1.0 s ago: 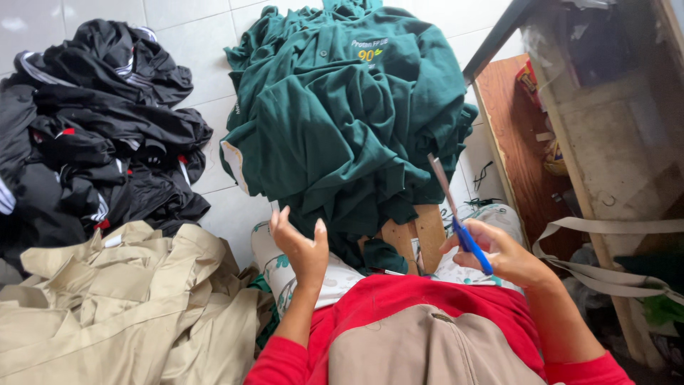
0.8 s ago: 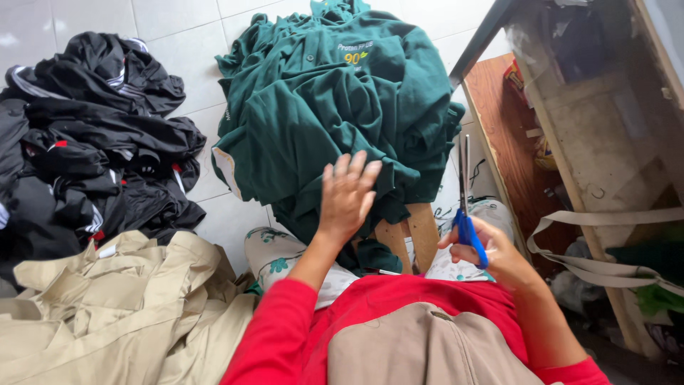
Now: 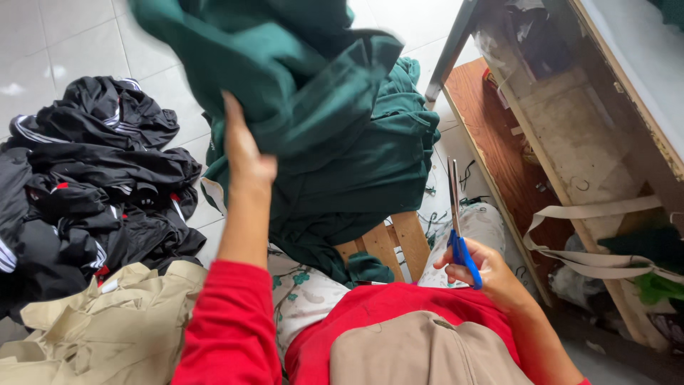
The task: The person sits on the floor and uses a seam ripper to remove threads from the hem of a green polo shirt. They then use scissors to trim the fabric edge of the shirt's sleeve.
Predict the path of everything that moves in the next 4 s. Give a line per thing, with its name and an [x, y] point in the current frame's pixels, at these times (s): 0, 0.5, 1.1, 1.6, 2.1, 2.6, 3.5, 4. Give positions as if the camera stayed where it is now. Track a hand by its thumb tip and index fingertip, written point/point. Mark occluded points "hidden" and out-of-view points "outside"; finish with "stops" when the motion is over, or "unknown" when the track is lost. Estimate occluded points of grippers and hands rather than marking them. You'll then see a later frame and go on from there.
blue-handled scissors: [456, 228] [402, 140] [352, 115] [392, 195] [378, 211] [397, 174] [361, 233] [372, 240]
green polo shirt: [283, 64] [306, 121] [293, 135] [313, 142] [306, 145] [295, 161] [275, 143] [284, 142]
left hand: [225, 97]/[244, 87] [302, 221]/[296, 221] [309, 236]/[304, 234] [307, 216]/[328, 219] [305, 223]/[317, 217] [329, 253]/[337, 245] [285, 226]/[286, 214] [291, 230]/[295, 217]
right hand: [447, 267]/[444, 261] [376, 177]/[387, 169] [351, 142]/[359, 139] [367, 227]/[374, 222] [364, 249]/[371, 237] [368, 212]/[374, 202] [371, 272]/[384, 251] [401, 266]/[402, 244]

